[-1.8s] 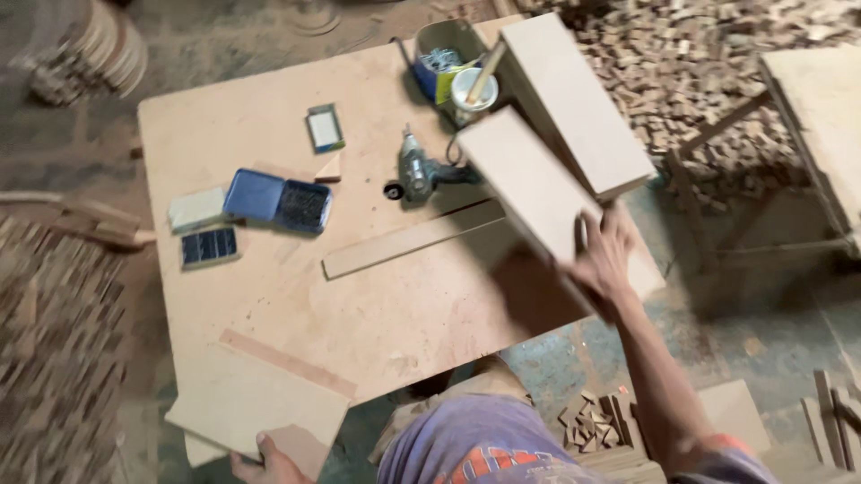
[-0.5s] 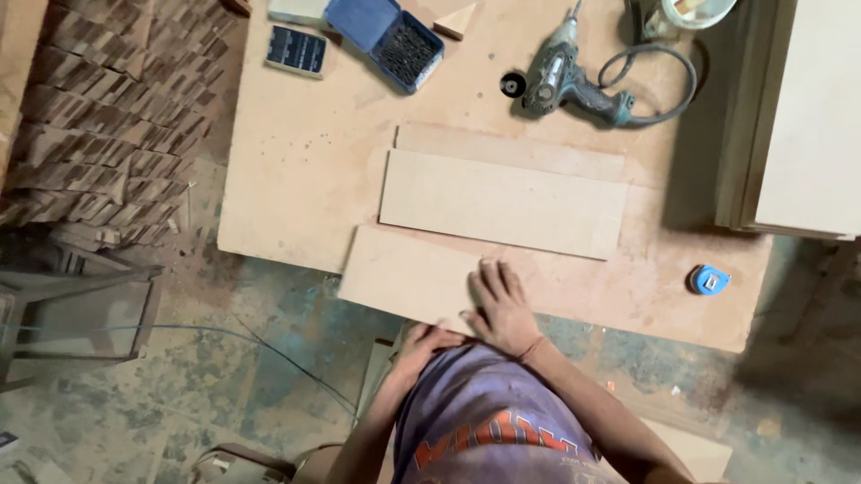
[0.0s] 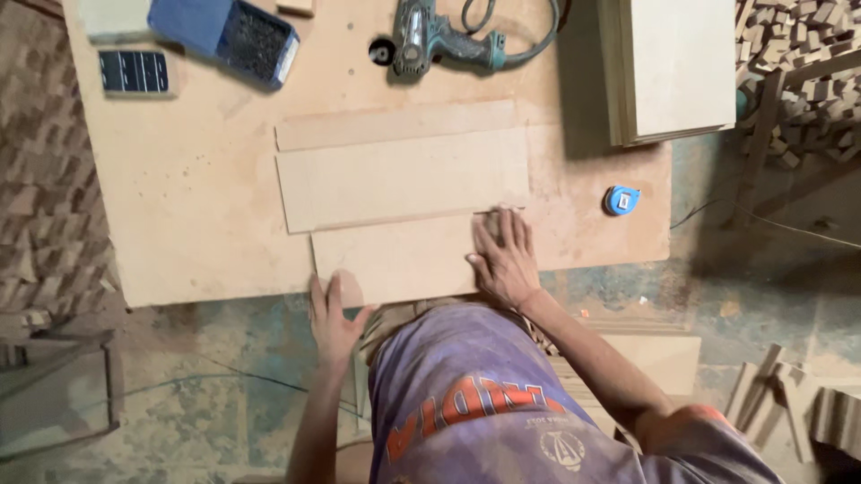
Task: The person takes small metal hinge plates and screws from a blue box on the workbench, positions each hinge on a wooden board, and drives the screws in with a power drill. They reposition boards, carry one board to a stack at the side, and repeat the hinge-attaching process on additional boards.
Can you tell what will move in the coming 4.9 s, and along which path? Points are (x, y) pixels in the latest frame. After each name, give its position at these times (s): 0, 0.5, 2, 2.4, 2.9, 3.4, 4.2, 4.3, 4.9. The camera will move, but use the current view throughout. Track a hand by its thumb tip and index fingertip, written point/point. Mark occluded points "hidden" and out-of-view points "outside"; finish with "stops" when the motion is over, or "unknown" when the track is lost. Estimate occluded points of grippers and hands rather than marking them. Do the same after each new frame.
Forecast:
short wooden board: (410, 259) (457, 256) (449, 254) stops
small black metal hinge: hidden hidden hidden hidden (124, 59) (412, 188) (459, 218) (461, 219) (475, 202)
left hand: (376, 307)/(336, 275) (412, 304)/(385, 276) (279, 187)/(271, 184) (149, 58)/(125, 47) (150, 56)/(121, 47) (404, 183)/(397, 163) (453, 228)/(450, 199) (455, 228)/(452, 198) (465, 210)/(457, 191)
right hand: (473, 256)/(482, 218) (513, 254)/(540, 217) (533, 198)/(538, 181) (533, 204)/(533, 193) (528, 202)/(527, 193) (441, 200)/(433, 191) (471, 233)/(466, 211) (474, 234)/(468, 212) (497, 203)/(485, 193)

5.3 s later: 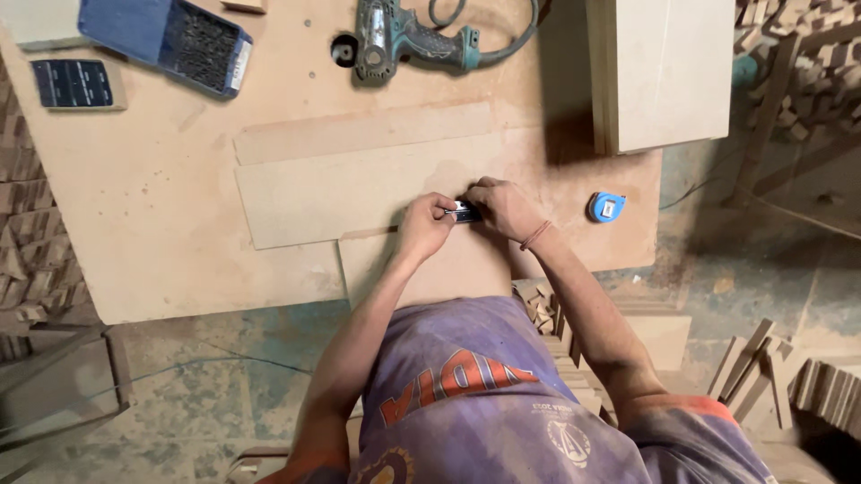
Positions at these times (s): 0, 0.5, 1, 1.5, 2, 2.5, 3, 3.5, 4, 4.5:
left hand: (452, 215)/(453, 207) (458, 233)/(458, 221) (457, 233)/(458, 224) (452, 236)/(457, 224) (450, 239)/(455, 227) (447, 242)/(456, 226) (454, 238)/(457, 225) (464, 241)/(459, 225) (464, 242)/(458, 224) (477, 242)/(463, 222)
right hand: (477, 210)/(465, 200) (479, 240)/(476, 217) (502, 218)/(500, 209) (487, 234)/(488, 217) (486, 235)/(484, 220) (486, 235)/(484, 221) (492, 231)/(493, 212) (504, 225)/(505, 208) (510, 218)/(513, 202) (443, 140)/(442, 122)

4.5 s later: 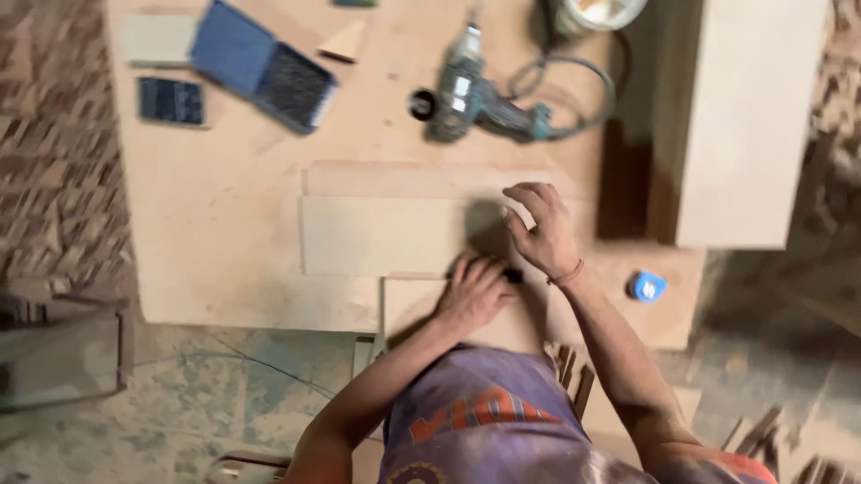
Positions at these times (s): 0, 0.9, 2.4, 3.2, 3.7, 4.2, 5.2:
left hand: (515, 301)/(502, 278) (502, 295)/(505, 279) (500, 282)/(496, 268) stops
right hand: (505, 210)/(507, 193) (281, 106)/(270, 92) (477, 155)/(466, 159) (282, 75)/(277, 62) outside outside outside

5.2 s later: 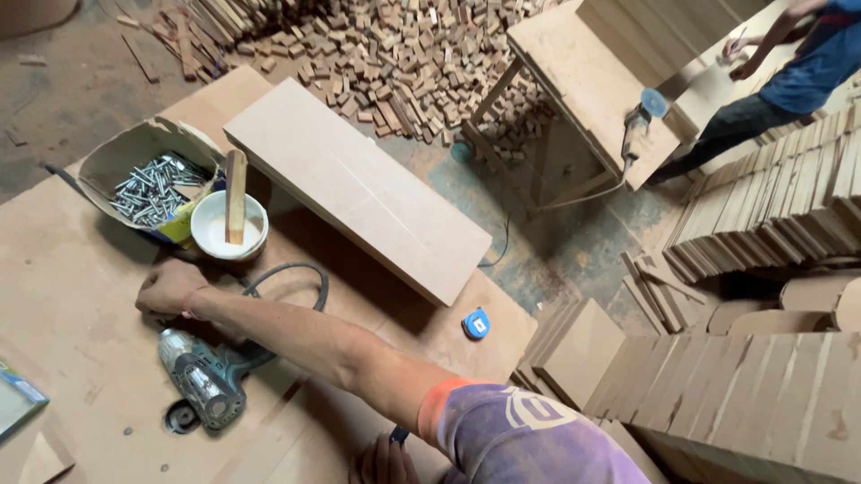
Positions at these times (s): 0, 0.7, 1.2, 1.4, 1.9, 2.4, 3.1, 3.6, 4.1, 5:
teal corded power drill: (209, 376) (203, 370) (218, 364) (271, 394) (496, 416) (505, 417) (497, 415) (497, 416) (497, 417) (488, 417)
small black screw: hidden hidden (139, 318) (204, 352) (375, 440) (408, 441) stops
left hand: (402, 443)/(393, 440) (406, 449)/(395, 442) (412, 452)/(393, 448) (432, 456)/(394, 449) (418, 459)/(400, 447) stops
right hand: (104, 306)/(109, 300) (184, 401)/(177, 343) (247, 381)/(216, 347) (301, 406)/(255, 374) (485, 417)/(452, 404) (498, 413)/(465, 406) (495, 417)/(462, 404) (496, 420)/(463, 403) (496, 422)/(460, 405) (483, 420)/(466, 408)

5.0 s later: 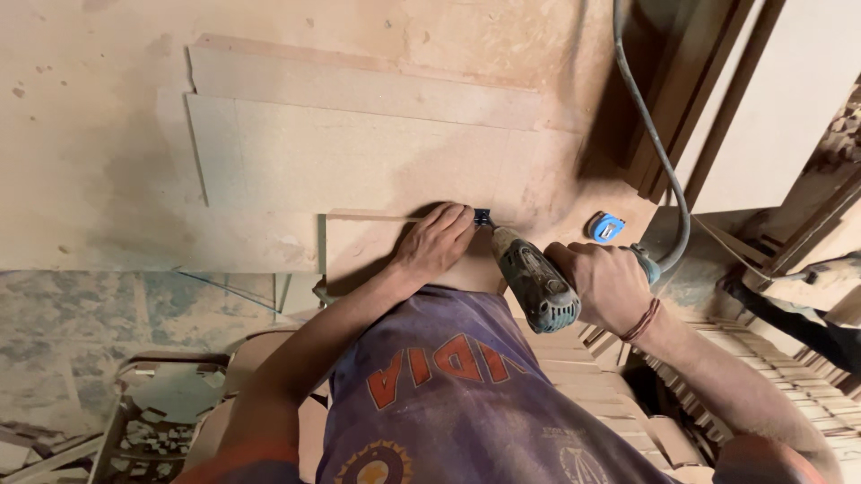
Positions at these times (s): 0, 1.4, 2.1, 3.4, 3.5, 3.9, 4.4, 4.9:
teal corded power drill: (542, 278) (540, 277) (644, 270) (745, 295) (733, 291) (655, 294) (596, 291) (537, 315)
left hand: (466, 234)/(471, 218) (467, 241)/(469, 224) (457, 233)/(461, 222) (303, 88)/(290, 59) (210, 12)/outside unknown
right hand: (559, 283)/(555, 260) (570, 279)/(561, 254) (628, 285)/(633, 252) (706, 298)/(724, 267) (693, 286)/(712, 255) (609, 269)/(644, 251) (582, 286)/(593, 263) (543, 310)/(535, 275)

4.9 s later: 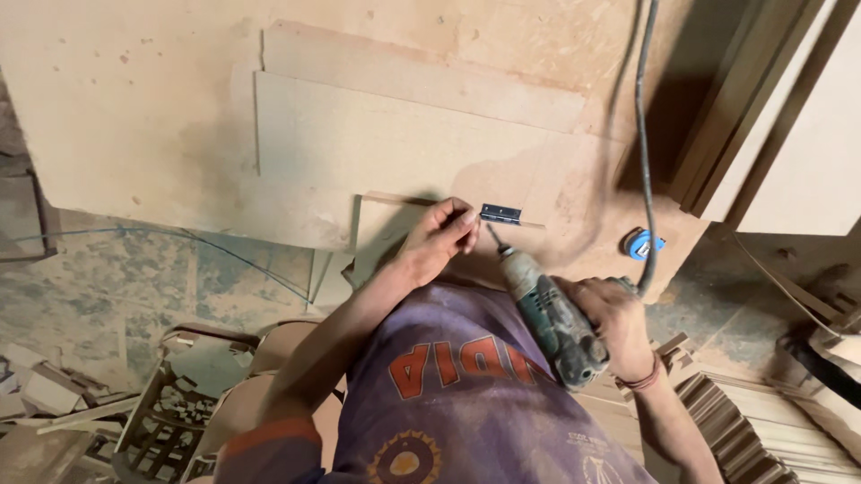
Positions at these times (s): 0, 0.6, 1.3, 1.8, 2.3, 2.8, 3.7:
teal corded power drill: (557, 320) (556, 335) (538, 294) (540, 292) (543, 292) (514, 257) (519, 252)
small black screw: (480, 218) (485, 253) (496, 224) (495, 223) (489, 216) (482, 208) hidden
left hand: (469, 216)/(471, 216) (487, 242)/(484, 249) (499, 237)/(506, 244) (500, 237)/(509, 241) (497, 244)/(507, 236) (550, 324)/(558, 293) (558, 320)/(566, 285)
right hand: (565, 316)/(560, 279) (562, 343)/(556, 296) (544, 307)/(541, 269) (542, 306)/(542, 266) (551, 310)/(557, 266) (547, 307)/(542, 264) (567, 298)/(557, 264)

